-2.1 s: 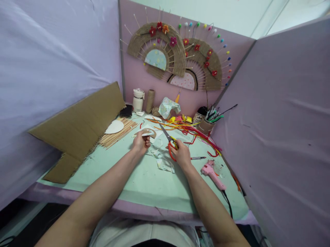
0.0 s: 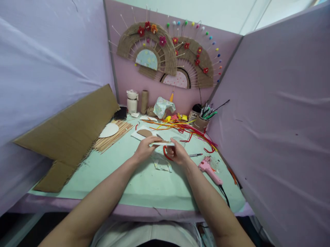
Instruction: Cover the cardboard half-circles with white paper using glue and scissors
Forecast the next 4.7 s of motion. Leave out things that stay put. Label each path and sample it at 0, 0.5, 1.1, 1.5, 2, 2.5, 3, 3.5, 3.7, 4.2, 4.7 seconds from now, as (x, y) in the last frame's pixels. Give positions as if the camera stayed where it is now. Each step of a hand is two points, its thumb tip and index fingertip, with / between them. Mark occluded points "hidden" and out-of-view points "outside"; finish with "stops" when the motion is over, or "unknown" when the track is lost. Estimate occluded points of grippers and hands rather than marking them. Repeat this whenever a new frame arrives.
cardboard half-circle with trimmed patterned paper: (162, 143) (163, 141) (164, 141) (164, 143) (164, 143) (158, 146) (161, 150) (128, 143) (126, 150) (129, 152) (129, 152)
cardboard half-circle on white paper sheet: (144, 134) (144, 134) (144, 134) (144, 134) (144, 134) (144, 134) (144, 134) (144, 134) (144, 134) (144, 134) (140, 127)
left hand: (160, 145)/(162, 141) (163, 146)/(163, 143) (162, 143)/(162, 142) (163, 149)/(163, 149) (164, 148)/(166, 148) (158, 139)/(157, 138) (159, 144)/(158, 144) (125, 133)/(125, 136) (125, 139)/(124, 140) (129, 133)/(130, 131) (133, 131)/(132, 130)
right hand: (170, 138)/(170, 146) (169, 140)/(170, 143) (171, 138)/(171, 142) (171, 138)/(170, 143) (167, 141)/(168, 146) (162, 145)/(165, 150) (165, 142)/(165, 147) (166, 142)/(165, 147) (166, 142)/(165, 147) (150, 142)/(152, 142) (144, 130)/(144, 131)

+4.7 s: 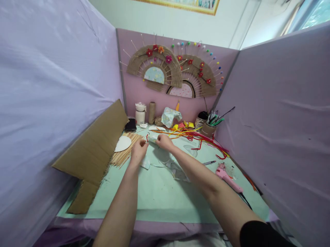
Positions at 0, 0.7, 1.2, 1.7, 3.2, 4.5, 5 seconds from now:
red and yellow scissors: (181, 155) (181, 155) (181, 155) (184, 162) (196, 146) (181, 161) (182, 161)
cardboard half-circle on white paper sheet: (153, 138) (149, 145) (160, 144) (162, 147) (170, 152) (155, 139) (156, 140)
left hand: (148, 142)/(147, 141) (139, 133)/(154, 137) (157, 144)/(159, 138) (158, 147)/(159, 139) (159, 146)/(171, 143) (159, 142)/(158, 134) (161, 142)/(158, 136)
right hand: (157, 140)/(157, 142) (158, 144)/(158, 146) (184, 150)/(181, 150) (186, 166)/(184, 160) (181, 149)/(185, 147) (177, 155)/(171, 163) (177, 155)/(172, 164)

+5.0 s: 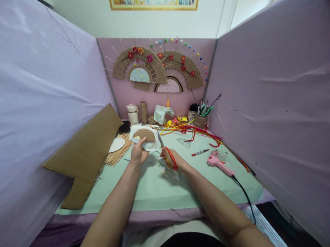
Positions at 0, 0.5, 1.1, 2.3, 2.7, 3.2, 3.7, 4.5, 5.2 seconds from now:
left hand: (147, 137)/(144, 131) (144, 136)/(141, 130) (148, 137)/(144, 132) (141, 136)/(138, 129) (140, 136)/(136, 129) (146, 138)/(143, 132) (148, 139)/(146, 132) (147, 139)/(147, 133) (148, 142)/(149, 135)
right hand: (162, 147)/(161, 156) (161, 148)/(161, 159) (165, 147)/(162, 158) (169, 147)/(163, 161) (169, 150)/(163, 165) (171, 147)/(162, 162) (171, 147)/(163, 159) (166, 151)/(166, 162) (167, 153)/(165, 162)

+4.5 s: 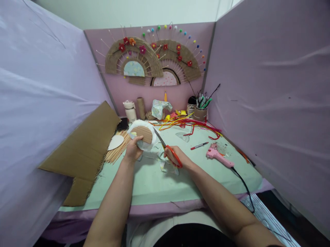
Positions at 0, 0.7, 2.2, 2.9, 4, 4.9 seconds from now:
cardboard half-circle on white paper sheet: (143, 134) (144, 137) (144, 139) (147, 141) (147, 144) (148, 145)
right hand: (163, 146)/(164, 157) (164, 148)/(163, 157) (162, 151)/(166, 159) (164, 153)/(165, 158) stops

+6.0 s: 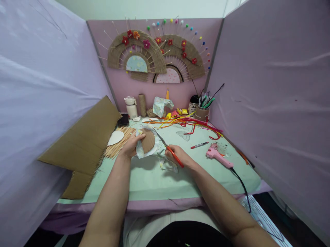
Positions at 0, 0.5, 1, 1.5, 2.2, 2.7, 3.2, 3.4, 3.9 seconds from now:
right hand: (164, 152)/(168, 155) (164, 150)/(166, 157) (163, 152)/(168, 152) (164, 146)/(167, 151) (166, 147)/(170, 153) (166, 149)/(169, 154) stops

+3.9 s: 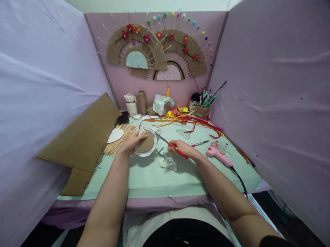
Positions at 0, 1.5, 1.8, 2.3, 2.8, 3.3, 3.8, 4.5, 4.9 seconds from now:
cardboard half-circle on white paper sheet: (146, 142) (150, 139) (152, 132) (150, 126) (146, 130) stops
left hand: (148, 135)/(148, 133) (148, 134)/(150, 131) (148, 135)/(150, 131) (138, 126)/(142, 122) (143, 131)/(143, 126) (140, 129)/(142, 123) (144, 130)/(145, 123) stops
right hand: (167, 149)/(171, 151) (167, 144)/(171, 150) (168, 137)/(170, 148) (168, 136)/(168, 147) (162, 141)/(165, 151) stops

